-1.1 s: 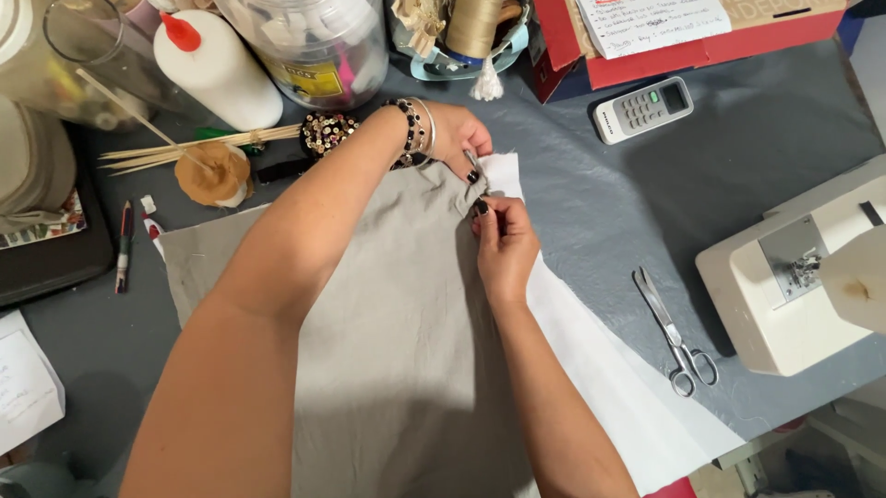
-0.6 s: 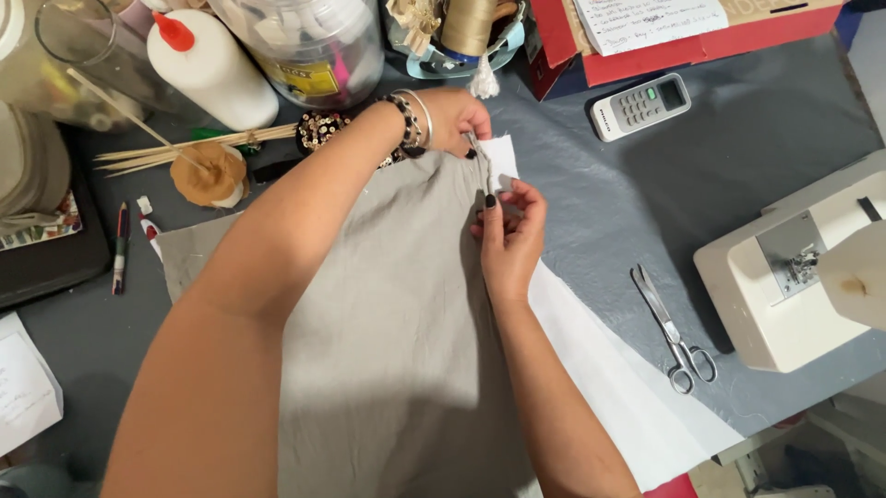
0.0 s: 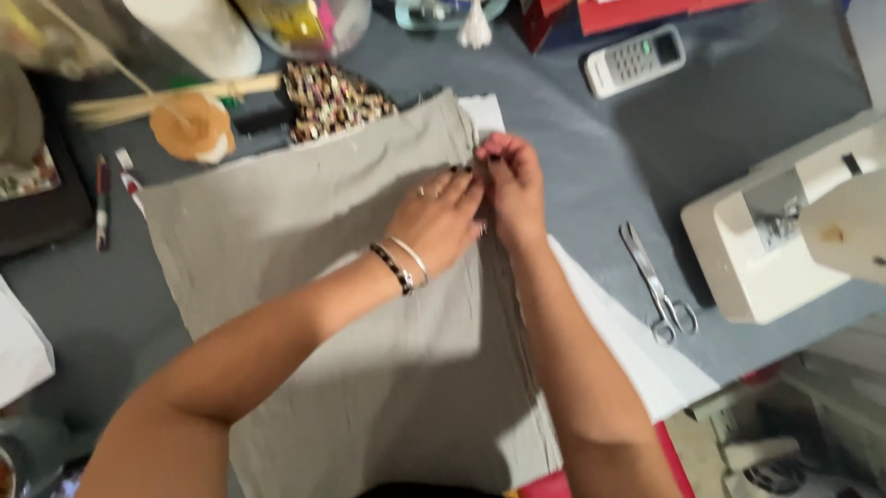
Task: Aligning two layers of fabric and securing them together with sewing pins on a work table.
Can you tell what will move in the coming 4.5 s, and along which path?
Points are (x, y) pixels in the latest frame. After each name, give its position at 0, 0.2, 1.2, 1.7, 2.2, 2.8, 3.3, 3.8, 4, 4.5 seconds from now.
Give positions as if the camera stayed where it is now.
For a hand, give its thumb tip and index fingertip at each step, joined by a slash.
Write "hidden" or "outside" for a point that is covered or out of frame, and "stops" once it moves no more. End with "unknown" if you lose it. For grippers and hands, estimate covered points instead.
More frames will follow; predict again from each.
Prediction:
grey fabric piece: (360, 325) (365, 334) (376, 371) (381, 355) (385, 370) (419, 422) (378, 349) (391, 329) (389, 328) (408, 338)
white fabric piece: (637, 353) (637, 353) (637, 353) (637, 353) (637, 353) (637, 353) (637, 353) (637, 353) (479, 346) (497, 497)
left hand: (474, 213)/(478, 178) (492, 263)/(482, 207) outside outside outside outside outside outside outside outside
right hand: (494, 158)/(492, 143) (566, 213)/(563, 201) (541, 392)/(543, 381) (454, 444)/(449, 428) outside outside outside (309, 222)/(264, 205) (258, 193)/(240, 161) (235, 190)/(208, 184)

